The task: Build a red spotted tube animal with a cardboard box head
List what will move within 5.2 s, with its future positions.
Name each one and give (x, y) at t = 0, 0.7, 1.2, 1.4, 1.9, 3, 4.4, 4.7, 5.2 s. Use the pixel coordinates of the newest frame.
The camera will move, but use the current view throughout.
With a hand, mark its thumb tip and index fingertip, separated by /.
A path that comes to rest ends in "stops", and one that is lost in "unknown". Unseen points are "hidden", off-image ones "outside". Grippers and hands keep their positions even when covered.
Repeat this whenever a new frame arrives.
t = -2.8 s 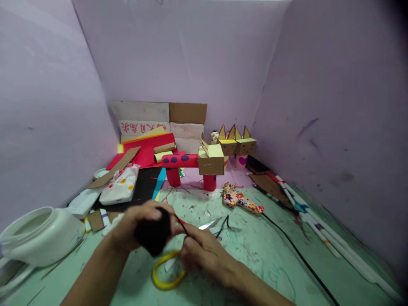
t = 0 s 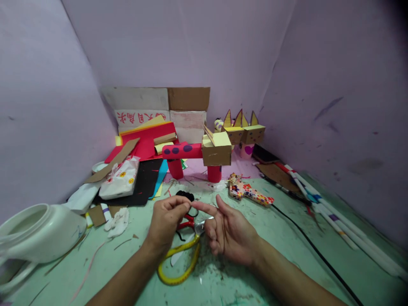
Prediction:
left hand: (193, 206)/(195, 207) (187, 213)/(192, 222) (175, 200)/(177, 208) (187, 201)/(183, 218) (196, 209)/(196, 222) (179, 189)/(197, 189) (208, 213)/(197, 198) (206, 214)/(199, 198) (207, 215)/(205, 210)
right hand: (215, 198)/(188, 205) (210, 198)/(190, 214) (213, 198)/(204, 197) (214, 198)/(208, 194) (208, 206)/(204, 198) (205, 208)/(206, 212) (203, 211)/(199, 226) (206, 213)/(204, 218) (204, 224)/(204, 232)

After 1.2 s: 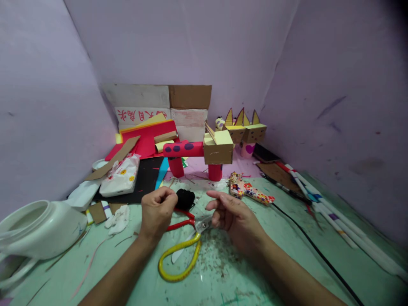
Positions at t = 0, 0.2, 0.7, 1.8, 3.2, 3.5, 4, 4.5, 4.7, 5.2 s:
left hand: (176, 198)/(178, 205) (188, 199)/(184, 216) (198, 206)/(197, 220) (180, 187)/(198, 186) (209, 211)/(198, 196) (207, 212)/(200, 196) (208, 213)/(206, 208) (207, 216)/(203, 224) (209, 219)/(207, 227) (208, 206)/(214, 207)
right hand: (215, 196)/(206, 195) (215, 196)/(210, 192) (209, 204)/(205, 196) (206, 206)/(207, 210) (204, 208)/(201, 223) (208, 211)/(205, 215) (205, 221)/(205, 230) (205, 214)/(200, 228) (205, 218)/(204, 231) (223, 197)/(217, 204)

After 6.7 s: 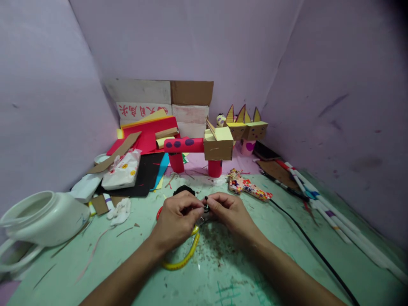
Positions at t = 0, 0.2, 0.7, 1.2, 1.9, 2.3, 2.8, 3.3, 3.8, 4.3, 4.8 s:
left hand: (201, 208)/(205, 212) (202, 207)/(204, 209) (204, 203)/(198, 206) (206, 202)/(197, 200) (212, 208)/(206, 219) (209, 206)/(203, 219) (211, 211)/(209, 221) (205, 217)/(211, 211) (206, 213)/(203, 221) (213, 211)/(215, 202) (213, 211)/(210, 221)
right hand: (205, 200)/(203, 204) (203, 202)/(201, 206) (202, 207)/(200, 208) (205, 207)/(206, 207) (209, 203)/(210, 202) (204, 204)/(195, 195) (204, 204)/(203, 210) (202, 221)/(205, 227) (202, 222)/(202, 228) (207, 203)/(207, 207) (211, 194)/(209, 197)

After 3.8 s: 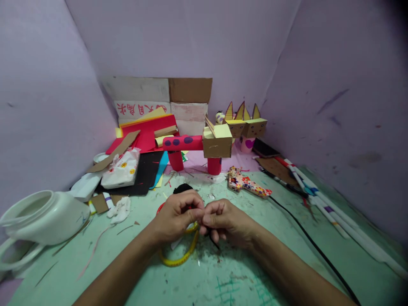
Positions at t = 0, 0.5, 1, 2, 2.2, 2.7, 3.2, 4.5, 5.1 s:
left hand: (205, 210)/(202, 218) (211, 209)/(213, 200) (212, 208)/(209, 218) (200, 208)/(202, 206) (203, 205)/(201, 207) (201, 206)/(199, 207) (201, 204)/(198, 205) (199, 203)/(197, 204) (196, 195)/(193, 197)
right hand: (201, 219)/(201, 225) (206, 201)/(206, 204) (210, 192)/(208, 194) (214, 189)/(212, 190) (212, 190)/(210, 192) (215, 187)/(215, 189) (216, 186)/(220, 185) (215, 194)/(213, 186) (226, 184)/(227, 178)

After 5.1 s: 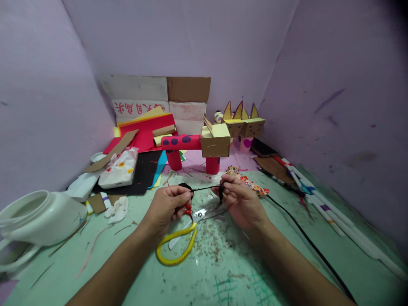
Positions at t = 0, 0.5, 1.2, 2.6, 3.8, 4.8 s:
left hand: (194, 194)/(191, 197) (189, 191)/(185, 195) (209, 207)/(209, 213) (199, 213)/(198, 218) (206, 205)/(195, 208) (207, 200)/(210, 201)
right hand: (224, 184)/(225, 177) (239, 172)/(241, 171) (209, 193)/(212, 192) (199, 213)/(189, 208) (200, 207)/(201, 207) (205, 199)/(206, 200)

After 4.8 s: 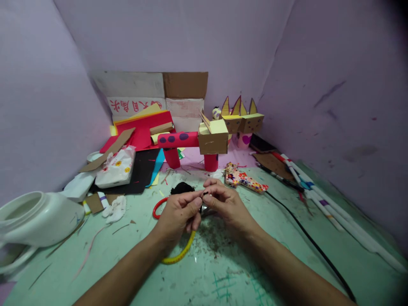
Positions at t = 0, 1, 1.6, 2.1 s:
left hand: (204, 197)/(208, 199) (202, 198)/(198, 207) (196, 198)/(197, 203) (197, 201)/(199, 208)
right hand: (202, 197)/(204, 198) (214, 180)/(217, 186) (220, 177)/(223, 182) (197, 203)/(202, 204)

